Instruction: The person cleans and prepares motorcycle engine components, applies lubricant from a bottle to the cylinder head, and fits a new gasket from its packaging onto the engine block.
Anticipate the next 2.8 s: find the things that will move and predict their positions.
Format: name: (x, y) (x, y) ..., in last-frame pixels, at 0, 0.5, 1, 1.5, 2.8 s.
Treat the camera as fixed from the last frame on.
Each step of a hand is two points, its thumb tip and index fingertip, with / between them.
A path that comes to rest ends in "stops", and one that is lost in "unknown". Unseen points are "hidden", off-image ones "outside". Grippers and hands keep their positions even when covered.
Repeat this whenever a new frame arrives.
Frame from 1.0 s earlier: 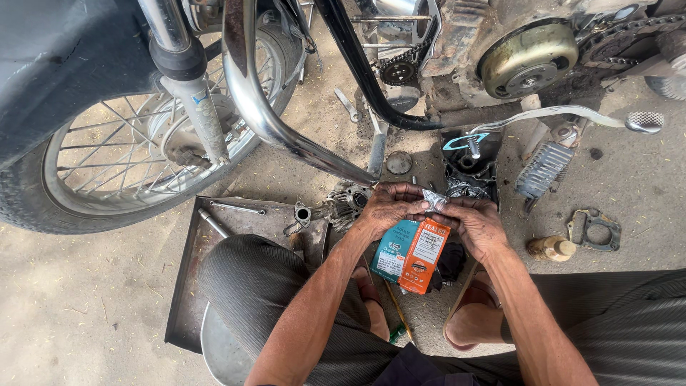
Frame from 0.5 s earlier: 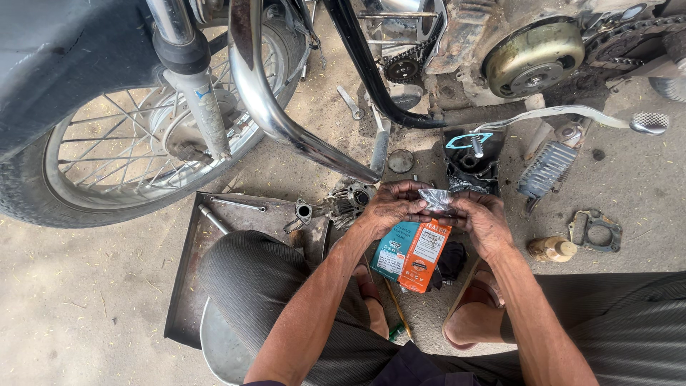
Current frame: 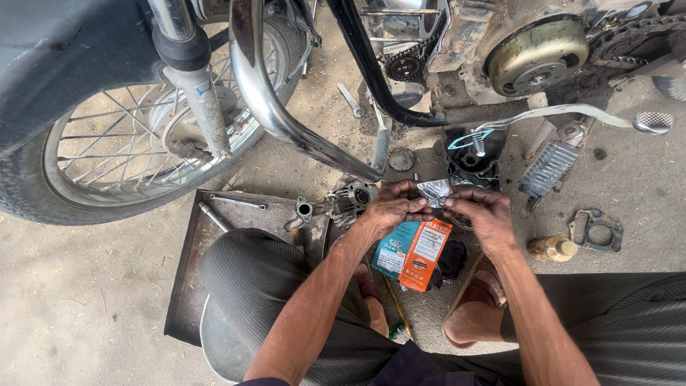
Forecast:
small clear plastic packet: (434, 192) (434, 205) (371, 214) hidden hidden
small dark metal part: hidden hidden (461, 216) (462, 216) (441, 204)
left hand: (425, 200)/(427, 193) (437, 212)/(431, 204) (367, 213)/(370, 210) (280, 208)/(279, 200) (363, 185)/(368, 182)
right hand: (452, 201)/(452, 196) (447, 218)/(447, 211) (445, 215)/(446, 208) (447, 214)/(450, 209) (449, 212)/(450, 202)

